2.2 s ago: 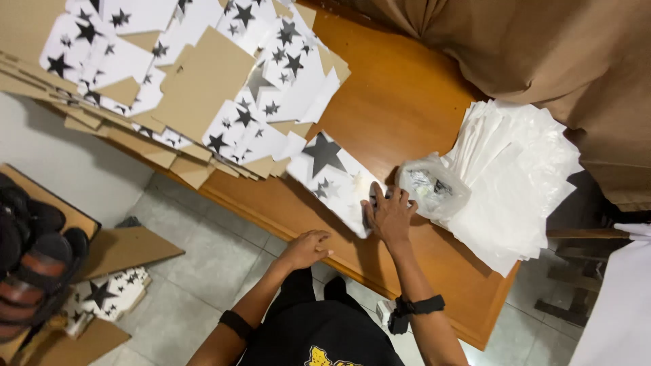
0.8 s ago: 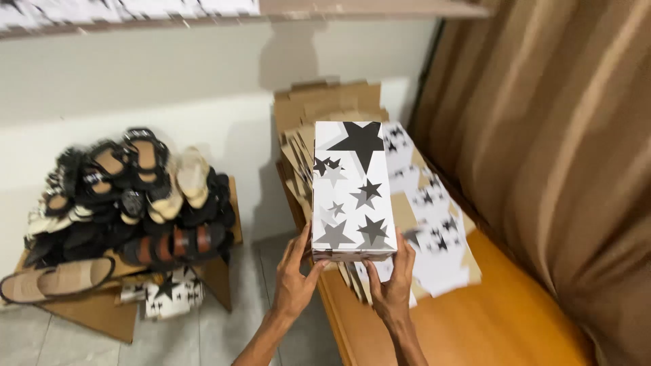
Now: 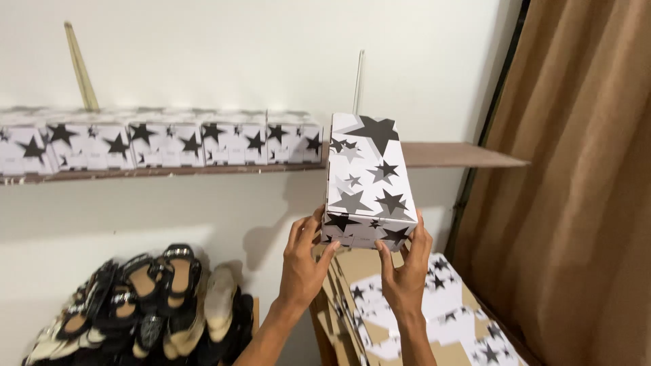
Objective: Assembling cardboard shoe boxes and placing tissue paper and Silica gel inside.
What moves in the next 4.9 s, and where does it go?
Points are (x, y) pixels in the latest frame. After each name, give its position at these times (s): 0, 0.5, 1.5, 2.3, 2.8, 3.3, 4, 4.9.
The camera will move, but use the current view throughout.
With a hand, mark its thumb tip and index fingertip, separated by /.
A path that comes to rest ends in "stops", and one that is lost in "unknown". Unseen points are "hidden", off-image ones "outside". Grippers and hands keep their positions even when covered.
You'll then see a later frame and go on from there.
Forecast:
white star-patterned shoe box: (368, 181) (340, 113) (307, 93) hidden hidden hidden hidden hidden
star-patterned foldable cardboard shoe box: (478, 354) (478, 354) (478, 354) (478, 354) (478, 354) (438, 355) outside outside
left hand: (338, 243)/(322, 204) (313, 160)/(302, 134) (303, 121)/(288, 107) (341, 258)/(341, 251) (372, 301)/(375, 294) outside/(411, 350) outside/(415, 351) (457, 350)/(442, 319)
right hand: (379, 242)/(417, 211) (351, 155)/(383, 126) (317, 118)/(328, 106) (356, 257)/(362, 250) (394, 310)/(404, 309) outside outside outside

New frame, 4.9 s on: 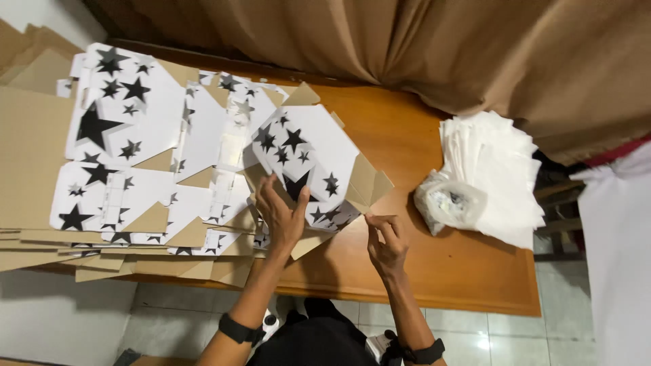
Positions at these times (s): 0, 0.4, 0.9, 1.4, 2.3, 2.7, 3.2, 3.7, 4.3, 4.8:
star-patterned foldable cardboard shoe box: (313, 173) (357, 199) (398, 226) (435, 237) (403, 208) (409, 209) (385, 208) (376, 214) (380, 208) (401, 231)
left hand: (307, 192)/(272, 175) (327, 196)/(351, 164) (386, 206)/(386, 183) (400, 203)/(389, 196) (406, 238)/(413, 236) (395, 239)/(408, 246) (381, 237)/(384, 212) (339, 197)/(313, 174) (377, 226)/(334, 195) (366, 251)/(374, 197)
right hand: (372, 218)/(372, 216) (412, 240)/(415, 245) (456, 234)/(461, 234) (477, 225)/(485, 220) (416, 246)/(450, 196) (449, 213)/(483, 190) (437, 225)/(434, 205) (431, 228)/(424, 212) (426, 237)/(409, 222) (430, 213)/(464, 185)

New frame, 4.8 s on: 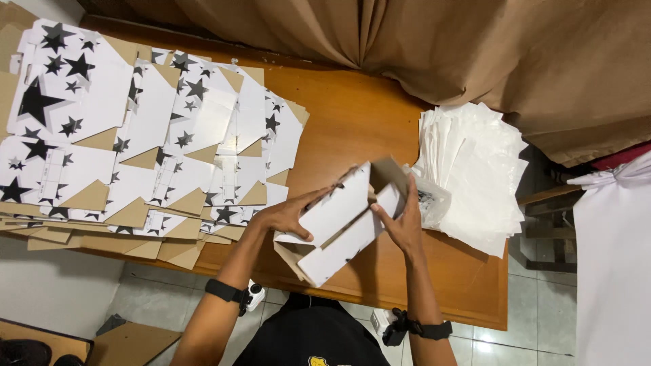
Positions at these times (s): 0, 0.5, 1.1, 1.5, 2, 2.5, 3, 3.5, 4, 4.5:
star-patterned foldable cardboard shoe box: (341, 222) (356, 229) (341, 223) (330, 223) (335, 223) (330, 223) (333, 219) (338, 209) (338, 199) (337, 215)
left hand: (309, 242)/(324, 185) (265, 202)/(270, 192) (301, 252)/(293, 211) (299, 232)/(273, 209) (306, 242)/(292, 217) (305, 252)/(290, 212) (311, 228)/(295, 224) (324, 239)/(298, 203) (333, 233)/(311, 222) (307, 194)/(304, 164)
right hand: (374, 204)/(414, 174) (412, 202)/(407, 208) (396, 196)/(394, 201) (364, 210)/(385, 195) (358, 210)/(389, 193) (360, 205)/(400, 198) (355, 203)/(387, 190) (351, 219)/(382, 198) (362, 217)/(373, 202) (366, 223)/(370, 206)

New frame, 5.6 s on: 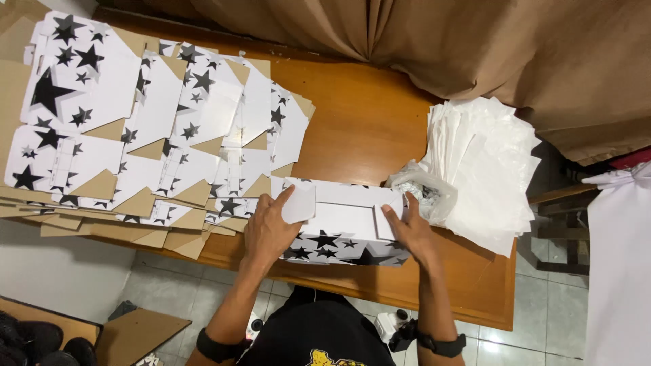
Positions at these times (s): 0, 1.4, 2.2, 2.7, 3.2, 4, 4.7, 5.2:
star-patterned foldable cardboard shoe box: (341, 221) (333, 220) (333, 223) (332, 222) (333, 225) (333, 224) (334, 210) (339, 186)
left hand: (302, 224)/(289, 187) (304, 238)/(302, 208) (302, 241)/(304, 215) (299, 247)/(306, 221) (300, 254)/(306, 227) (309, 244)/(286, 206) (308, 232)/(272, 191) (293, 218)/(272, 197)
right hand: (383, 207)/(408, 195) (354, 254)/(359, 222) (366, 261)/(361, 229) (353, 259)/(358, 227) (352, 262)/(357, 230) (352, 250)/(382, 211) (359, 234)/(400, 198) (378, 226)/(398, 212)

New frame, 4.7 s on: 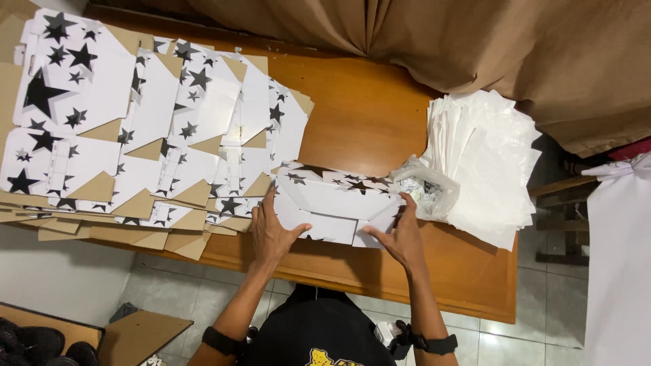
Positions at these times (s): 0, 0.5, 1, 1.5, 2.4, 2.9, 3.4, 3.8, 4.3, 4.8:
star-patterned foldable cardboard shoe box: (337, 206) (340, 182) (337, 217) (339, 217) (336, 205) (336, 209) (342, 217) stops
left hand: (311, 229)/(273, 189) (296, 216)/(273, 195) (306, 247)/(274, 219) (281, 191)/(286, 181) (287, 211)/(287, 213) (294, 201)/(285, 181) (298, 238)/(283, 217) (300, 240)/(288, 208) (298, 225)/(284, 191) (299, 212)/(292, 187)
right hand: (363, 230)/(403, 192) (381, 221)/(401, 207) (385, 248)/(389, 234) (358, 267)/(362, 247) (389, 240)/(402, 210) (376, 242)/(377, 238) (384, 241)/(394, 219) (373, 246)/(377, 228) (387, 235)/(395, 205) (390, 198)/(405, 194)

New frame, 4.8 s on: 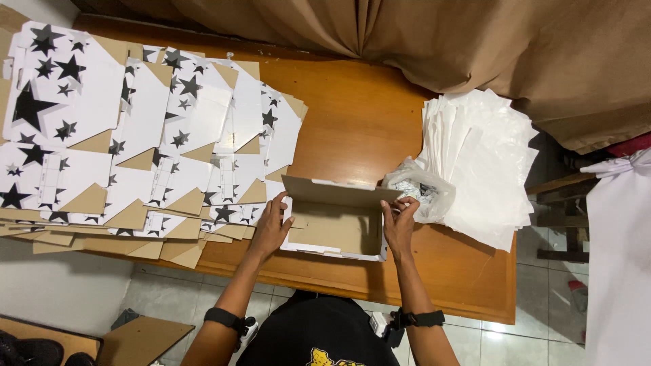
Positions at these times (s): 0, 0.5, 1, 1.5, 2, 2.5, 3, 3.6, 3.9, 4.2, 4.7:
star-patterned foldable cardboard shoe box: (335, 219) (334, 204) (338, 207) (335, 202) (347, 203) (345, 198) stops
white tissue paper sheet: hidden hidden hidden hidden hidden (500, 181) (497, 183) (510, 191) (498, 203) (445, 220) (349, 231)
left hand: (292, 218)/(285, 192) (289, 220)/(283, 187) (299, 227)/(288, 202) (305, 246)/(289, 212) (344, 234)/(329, 203) (458, 242)/(449, 209) (470, 234)/(461, 210) (462, 235)/(450, 232) (469, 234)/(451, 218) (406, 225)/(402, 224) (298, 217)/(303, 216)
right hand: (385, 203)/(400, 198) (378, 212)/(383, 192) (375, 237)/(393, 213) (363, 248)/(386, 218) (409, 246)/(436, 224) (470, 240)/(492, 222) (467, 247)/(478, 210) (488, 230)/(483, 225) (472, 241)/(468, 231) (413, 256)/(416, 239) (404, 241)/(420, 232)

